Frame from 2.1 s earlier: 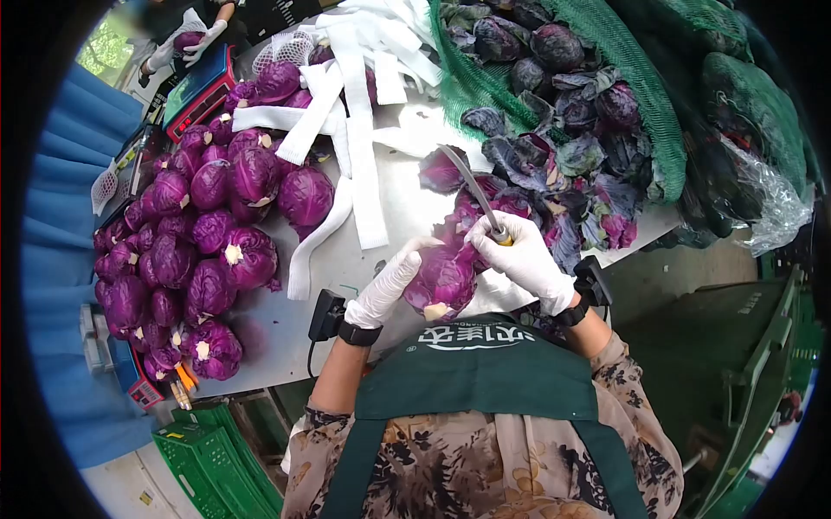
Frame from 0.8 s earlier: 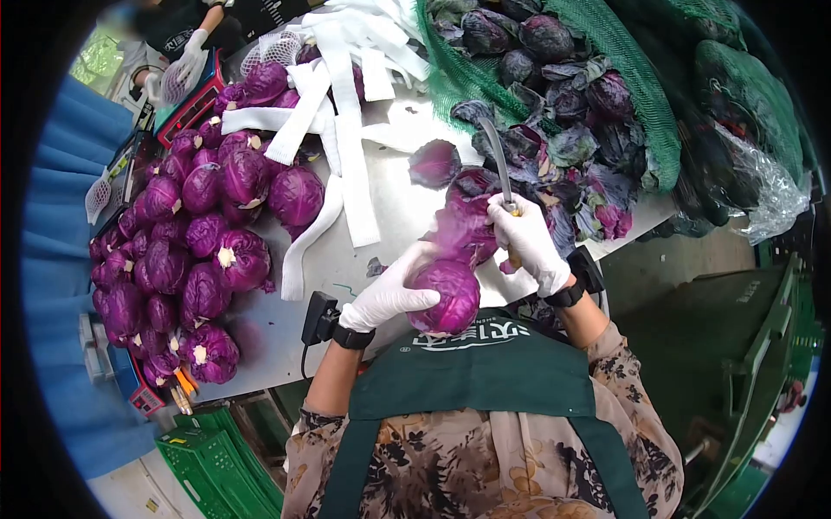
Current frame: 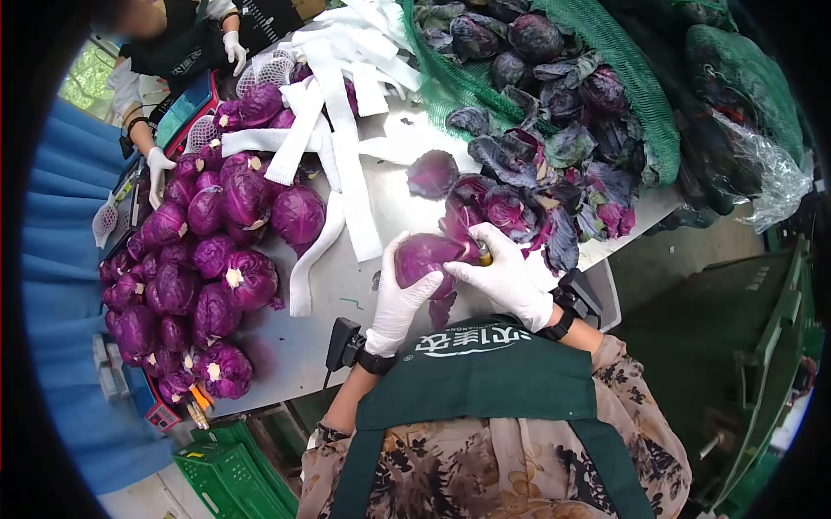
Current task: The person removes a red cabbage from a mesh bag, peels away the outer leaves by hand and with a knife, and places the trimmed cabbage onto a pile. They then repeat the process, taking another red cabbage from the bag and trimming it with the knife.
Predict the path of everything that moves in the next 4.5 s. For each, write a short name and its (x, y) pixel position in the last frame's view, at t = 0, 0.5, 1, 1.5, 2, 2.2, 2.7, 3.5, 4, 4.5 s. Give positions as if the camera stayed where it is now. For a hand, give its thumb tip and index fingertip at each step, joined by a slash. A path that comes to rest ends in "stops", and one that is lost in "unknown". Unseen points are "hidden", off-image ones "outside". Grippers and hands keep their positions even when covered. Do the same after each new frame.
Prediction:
red cabbage: (427, 265) (432, 271) (422, 259) (417, 252) (416, 249) (417, 250) (417, 256) (405, 239) (412, 240) (408, 266)
curved knife with yellow handle: (473, 243) (515, 197) (459, 224) (442, 234) (446, 232) (440, 230) (486, 221) (434, 226) (455, 208) (498, 208)
left hand: (439, 272)/(408, 234) (432, 291)/(414, 239) (410, 265)/(403, 232) (407, 256)/(397, 232) (419, 259)/(389, 233) (423, 262)/(387, 234) (407, 264)/(399, 234) (385, 245)/(398, 217) (378, 247)/(394, 219) (378, 263)/(403, 235)
right hand: (450, 265)/(459, 243) (493, 217)/(520, 179) (448, 267)/(446, 236) (439, 279)/(442, 224) (447, 268)/(444, 225) (446, 269)/(444, 223) (476, 235)/(470, 212) (424, 269)/(439, 212) (453, 253)/(443, 217) (482, 251)/(468, 228)

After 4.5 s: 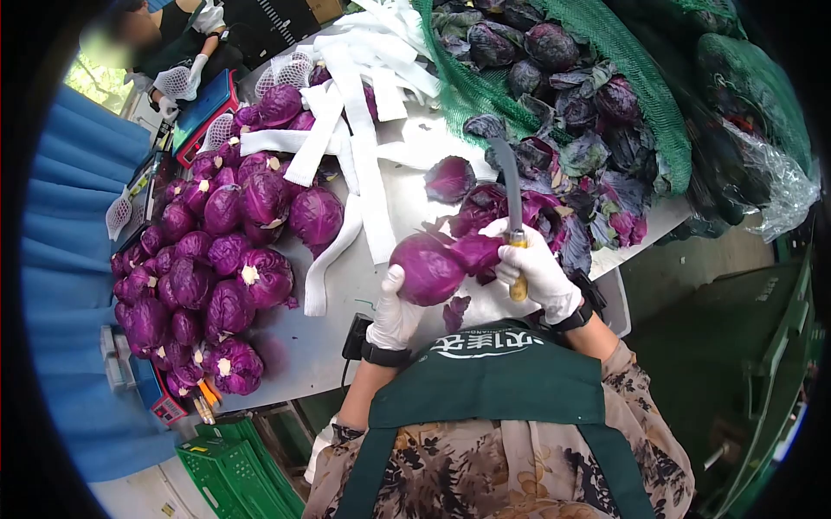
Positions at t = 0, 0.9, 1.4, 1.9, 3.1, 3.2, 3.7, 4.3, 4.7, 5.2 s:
red cabbage: (426, 269) (427, 276) (371, 257) (185, 210) hidden hidden hidden hidden hidden hidden
red cabbage: (618, 100) (618, 100) (618, 100) (618, 100) (653, 86) (645, 85) (537, 193) (416, 306) (421, 292) (415, 285)
curved knife with yellow handle: (514, 214) (480, 260) (488, 224) (463, 273) (619, 291) (625, 292) (572, 229) (465, 267) (464, 288) (445, 289)
left hand: (397, 264)/(421, 238) (411, 293)/(411, 240) (339, 260)/(365, 236) (179, 221)/(193, 203) (633, 112)/(619, 64) (622, 107)/(602, 61) (465, 200)/(463, 156) (427, 318)/(419, 273) (438, 315)/(407, 275) (425, 315)/(400, 271)
right hand: (499, 256)/(485, 233) (449, 291)/(453, 246) (478, 250)/(472, 257) (466, 293)/(458, 300) (613, 301)/(602, 303) (619, 304)/(608, 305) (563, 243)/(554, 225) (460, 278)/(460, 267) (472, 300)/(476, 290) (461, 302)/(469, 296)

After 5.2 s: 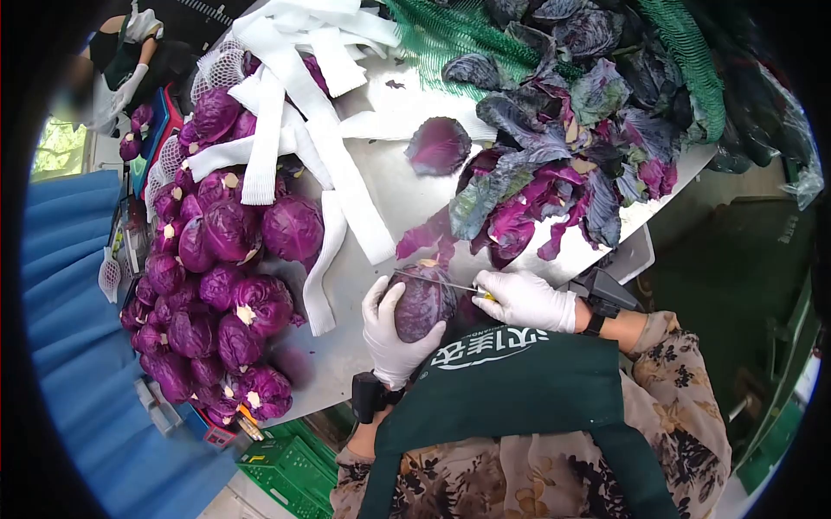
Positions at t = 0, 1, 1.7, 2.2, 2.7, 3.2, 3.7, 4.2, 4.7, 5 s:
red cabbage: (421, 305) (406, 327) (489, 283) (493, 287) (499, 283) (537, 269) (496, 314) (511, 315) (504, 324) (508, 326)
curved knife with yellow handle: (457, 287) (467, 231) (608, 272) (589, 231) (626, 208) (627, 234) (528, 260) (507, 293) (556, 194) (566, 182)
heap of loose cabbage leaves: (561, 171) (574, 166) (633, 207) (668, 211) (707, 227) (659, 369) stops
left hand: (439, 324)/(400, 285) (416, 332)/(370, 287) (477, 275)/(434, 216) (475, 281)/(434, 221) (468, 279)/(426, 219) (504, 268)/(467, 201) (497, 304)/(457, 245) (507, 305)/(476, 243) (493, 325)/(464, 261) (487, 309)/(460, 254)
right hand: (477, 301)/(485, 290) (476, 243)/(482, 239) (613, 264)/(605, 272) (600, 213)/(588, 215) (640, 192)/(630, 201) (618, 241)/(614, 234) (529, 278)/(535, 265) (519, 305)/(509, 249) (566, 205)/(556, 218) (571, 196)/(557, 203)

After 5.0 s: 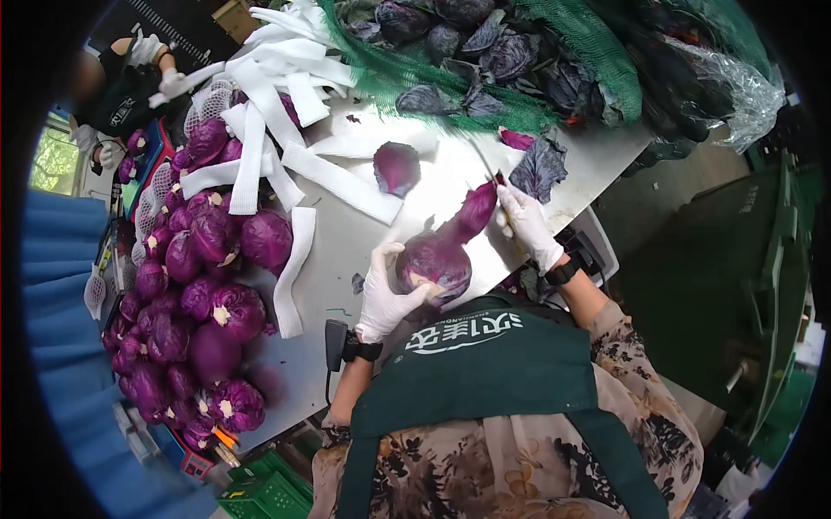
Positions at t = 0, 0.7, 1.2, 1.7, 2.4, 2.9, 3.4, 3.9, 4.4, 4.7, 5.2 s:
red cabbage: (434, 269) (450, 271) (431, 247) (431, 244) (423, 262) (436, 268) (435, 270) (440, 273) (415, 271) stops
curved knife with yellow handle: (493, 178) (470, 215) (441, 256) (435, 248) (478, 204) (438, 218) (432, 222) (448, 204) (416, 229) (413, 234) (482, 201)
large purple cabbage leaf: (473, 213) (514, 195) stops
left hand: (432, 289)/(404, 243) (459, 303)/(452, 236) (450, 273)/(414, 223) (449, 270)/(406, 220) (434, 289)/(393, 240) (446, 299)/(415, 242) (443, 302)/(415, 241) (443, 310)/(420, 239) (434, 304)/(383, 240) (434, 308)/(398, 240) (432, 304)/(397, 246)
right hand: (499, 188)/(489, 198) (474, 224)/(455, 221) (454, 269)/(447, 221) (449, 261)/(445, 217) (462, 224)/(476, 184) (459, 233)/(462, 227) (446, 255)/(441, 218) (460, 213)/(458, 208) (422, 269)/(424, 226) (431, 266)/(428, 234) (478, 215)/(473, 206)

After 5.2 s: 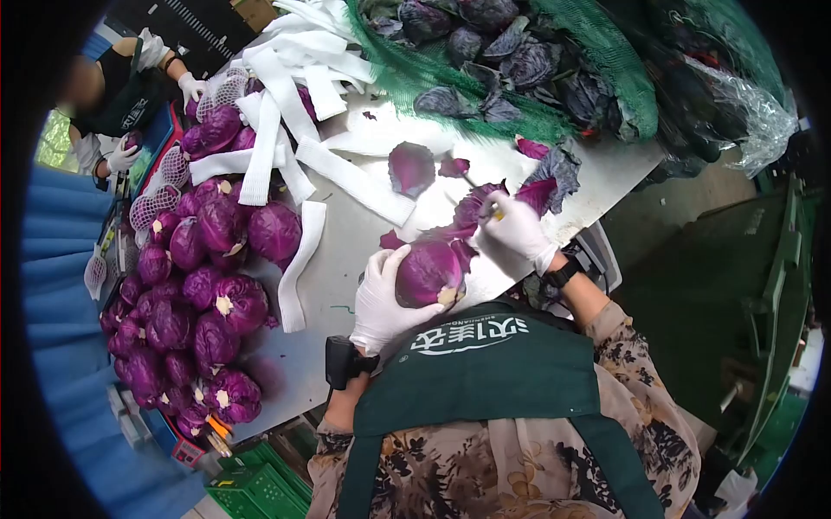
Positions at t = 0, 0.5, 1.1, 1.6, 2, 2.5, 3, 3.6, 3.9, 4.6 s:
red cabbage: (430, 275) (443, 287) (403, 270) (385, 274) (398, 280) (380, 289) (375, 279) (375, 274) (381, 280) (394, 283)
curved knife with yellow handle: (495, 208) (425, 234) (447, 241) (397, 278) (418, 220) (473, 189) (385, 292) (379, 279) (411, 212) (381, 255)
left hand: (440, 308)/(409, 248) (457, 314)/(435, 252) (425, 298)/(365, 244) (408, 296)/(357, 258) (419, 307)/(371, 253) (400, 310)/(347, 277) (397, 296)/(337, 259) (398, 294)/(352, 260) (404, 300)/(349, 263) (418, 310)/(369, 258)
right hand: (490, 221)/(486, 212) (446, 256)/(448, 238) (440, 266)/(438, 230) (414, 285)/(400, 239) (432, 226)/(420, 220) (467, 190)/(464, 171) (404, 300)/(385, 252) (399, 288)/(383, 246) (414, 233)/(410, 199) (405, 264)/(403, 251)

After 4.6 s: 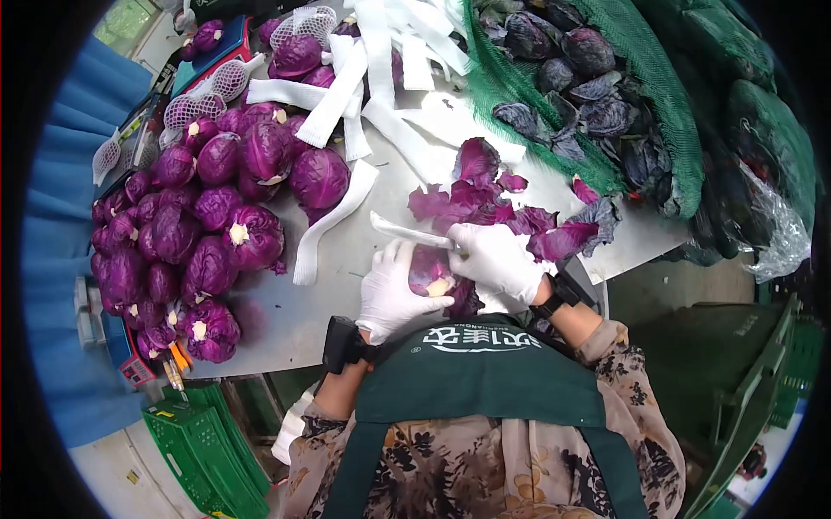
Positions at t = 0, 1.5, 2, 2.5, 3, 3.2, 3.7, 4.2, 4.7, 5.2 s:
red cabbage: (432, 270) (418, 262) (424, 258) (430, 264) (427, 273) (432, 274) (416, 268) (425, 261) (418, 257) (418, 255)
curved knife with yellow handle: (430, 239) (477, 206) (432, 266) (435, 245) (469, 247) (512, 194) (516, 213) (458, 241) (431, 266) (429, 260)
left hand: (447, 304)/(415, 237) (430, 291)/(399, 233) (438, 287)/(412, 228) (443, 296)/(416, 234) (442, 296)/(400, 240) (442, 301)/(407, 242) (415, 275)/(390, 239) (438, 293)/(405, 229) (432, 286)/(396, 230) (434, 284)/(397, 228)
right hand: (451, 255)/(452, 243) (485, 224)/(486, 214) (448, 277)/(439, 230) (441, 267)/(437, 237) (451, 256)/(449, 255) (494, 208)/(497, 216) (492, 223)/(504, 202) (449, 258)/(448, 230) (442, 277)/(439, 229) (442, 271)/(440, 230)

